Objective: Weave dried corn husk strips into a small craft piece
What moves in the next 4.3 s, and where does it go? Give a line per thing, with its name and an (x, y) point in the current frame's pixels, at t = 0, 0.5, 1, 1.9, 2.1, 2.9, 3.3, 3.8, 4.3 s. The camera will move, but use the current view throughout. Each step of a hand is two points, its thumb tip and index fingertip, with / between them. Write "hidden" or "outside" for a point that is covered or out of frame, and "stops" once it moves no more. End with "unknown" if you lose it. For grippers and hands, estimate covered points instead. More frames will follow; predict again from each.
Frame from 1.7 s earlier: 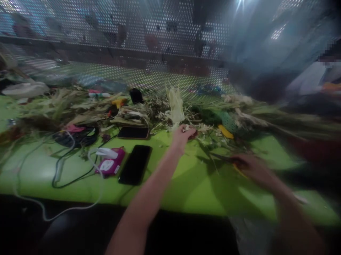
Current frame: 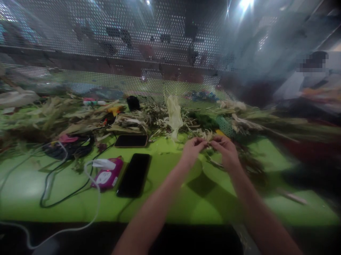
right hand: (211, 142)/(213, 143) (211, 142)/(213, 144) (212, 141)/(214, 145) (219, 138)/(219, 137) (213, 140)/(214, 140) (204, 147)/(207, 149) (211, 142)/(213, 144) (209, 142)/(212, 144) (209, 144)/(210, 146)

